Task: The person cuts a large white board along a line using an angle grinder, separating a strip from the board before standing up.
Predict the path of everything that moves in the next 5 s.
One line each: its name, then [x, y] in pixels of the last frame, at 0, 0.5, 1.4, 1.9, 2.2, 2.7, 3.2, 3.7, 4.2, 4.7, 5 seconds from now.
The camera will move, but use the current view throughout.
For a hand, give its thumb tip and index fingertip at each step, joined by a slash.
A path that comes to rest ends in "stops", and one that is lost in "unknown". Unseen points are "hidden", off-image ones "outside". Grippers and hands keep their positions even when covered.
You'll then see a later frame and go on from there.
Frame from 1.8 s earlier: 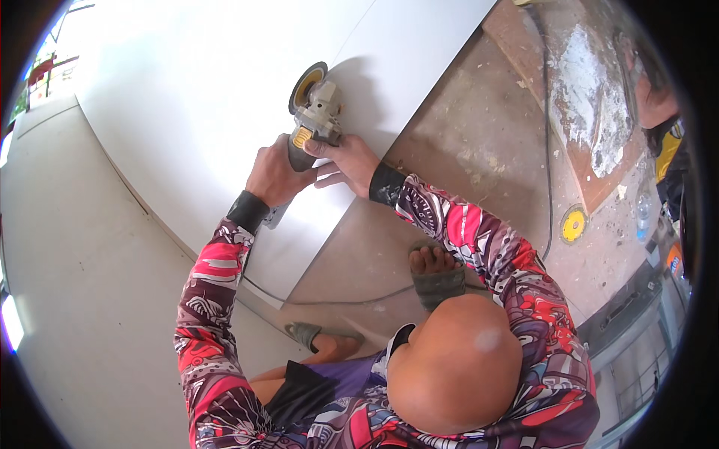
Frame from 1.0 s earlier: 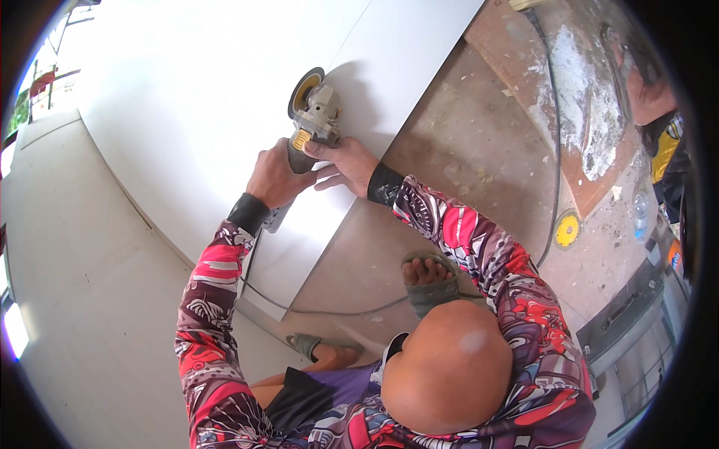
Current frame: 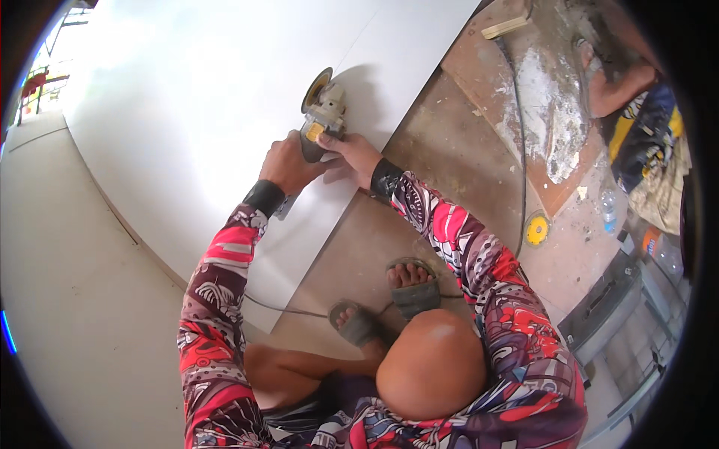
angle grinder: [320, 122] [327, 116] [317, 114] [315, 110] [315, 114] [317, 98] [313, 97] [321, 79] [324, 80] [333, 61] [339, 54]
left hand: [327, 164]/[300, 151] [328, 156]/[310, 141] [324, 159]/[297, 148] [318, 155]/[294, 143] [319, 158]/[295, 147] [323, 143]/[298, 133] [323, 143]/[294, 132] [327, 124]/[300, 115] [333, 125]/[305, 116] [344, 105]/[313, 95] unknown
right hand: [320, 136]/[318, 144] [325, 127]/[325, 135] [320, 129]/[319, 135] [318, 122]/[316, 128] [316, 124]/[315, 132] [319, 109]/[316, 117] [316, 108]/[313, 116] [325, 87]/[320, 98] [327, 88]/[323, 102] [341, 66]/[332, 84] [347, 60]/[338, 76]

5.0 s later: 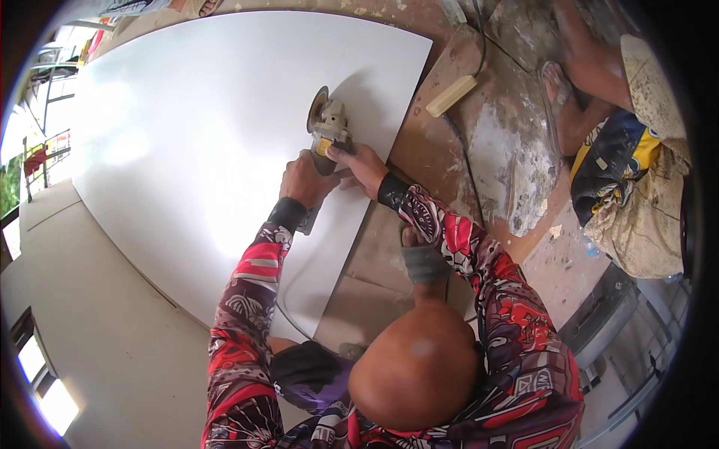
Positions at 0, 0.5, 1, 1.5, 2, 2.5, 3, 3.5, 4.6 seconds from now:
angle grinder: [326, 136] [331, 137] [336, 119] [337, 116] [339, 104] [341, 99] [343, 93] [344, 87] [349, 80]
right hand: [330, 149]/[329, 151] [334, 148]/[333, 150] [340, 130]/[339, 135] [342, 126]/[340, 133] [343, 114]/[341, 121] [345, 108]/[343, 116] [348, 102]/[345, 110] [349, 96]/[346, 107] [354, 87]/[350, 97]

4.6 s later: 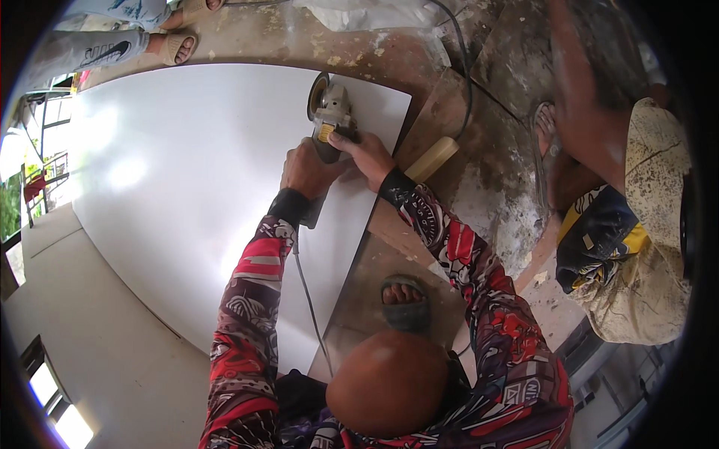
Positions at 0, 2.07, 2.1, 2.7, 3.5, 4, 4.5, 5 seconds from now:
angle grinder: [329, 123] [361, 180] [366, 183] [387, 232] [341, 293] [330, 433] [378, 437] [387, 440]
narrow white board strip: hidden [320, 204] [320, 204] [320, 204] [320, 204] [299, 246] [288, 258] [273, 283]
left hand: [348, 163]/[318, 155] [363, 214]/[343, 207] [367, 216]/[347, 209] [392, 266]/[372, 254] [331, 353]/[340, 310] [304, 301]/[284, 273] [290, 302]/[278, 281] [281, 327]/[279, 315]
right hand: [333, 136]/[331, 140] [349, 205]/[356, 186] [355, 206]/[361, 187] [381, 251]/[386, 230] [337, 298]/[346, 284] [323, 431]/[340, 413] [370, 441]/[384, 421] [378, 442]/[385, 430]

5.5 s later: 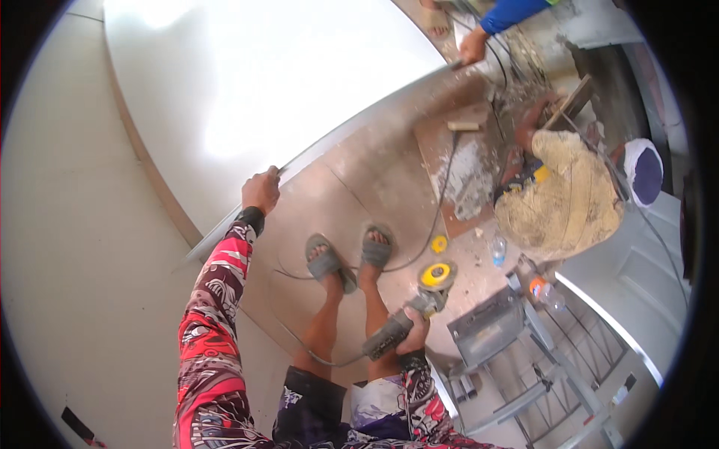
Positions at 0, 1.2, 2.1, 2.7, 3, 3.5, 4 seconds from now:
angle grinder: [415, 310] [443, 340] [478, 298] [485, 284] [466, 268] [453, 235] [444, 207]
left hand: [276, 178]/[273, 177] [293, 379]/[286, 378] [271, 364]/[269, 363] [236, 319]/[239, 317] [217, 317]/[222, 317] [221, 322]/[222, 320] [189, 304]/[190, 301]
right hand: [408, 309]/[407, 304] [442, 331]/[441, 323] [483, 277]/[479, 281] [495, 254]/[487, 257] [474, 236]/[466, 239] [462, 202]/[453, 201] [441, 180]/[439, 183]

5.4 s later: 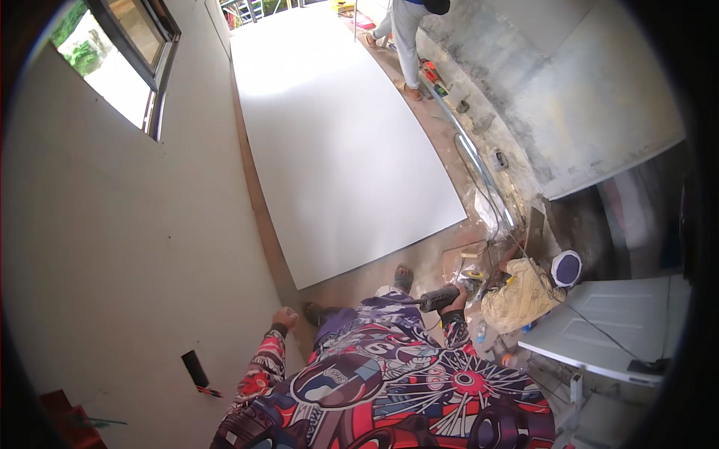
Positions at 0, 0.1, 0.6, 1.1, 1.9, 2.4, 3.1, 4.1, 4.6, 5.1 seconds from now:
angle grinder: [448, 295] [445, 307] [432, 337] [441, 321] [466, 273] [458, 276] [462, 278] [459, 277] stops
left hand: [295, 313]/[292, 311] [289, 310]/[287, 310] [284, 311]/[282, 311] [283, 315]/[282, 315] [327, 336]/[320, 335] [329, 341]/[321, 339] [325, 339]/[321, 342] [331, 337]/[327, 342] stops
right hand: [459, 283]/[452, 284] [456, 294]/[448, 297] [450, 327]/[439, 327] [454, 310]/[445, 311] [474, 260]/[467, 262] [463, 261]/[456, 265] [467, 263]/[460, 267] [463, 263]/[457, 268] stops

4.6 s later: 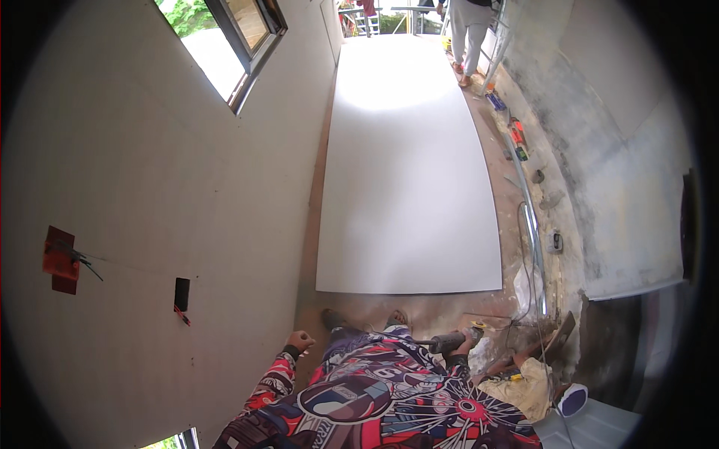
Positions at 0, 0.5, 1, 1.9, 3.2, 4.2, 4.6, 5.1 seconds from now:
left hand: [315, 341]/[311, 342] [315, 340]/[310, 340] [313, 341]/[308, 341] [313, 341]/[309, 341] [311, 345]/[304, 328] [313, 344]/[307, 335] [313, 342]/[306, 333] [315, 316]/[307, 310]

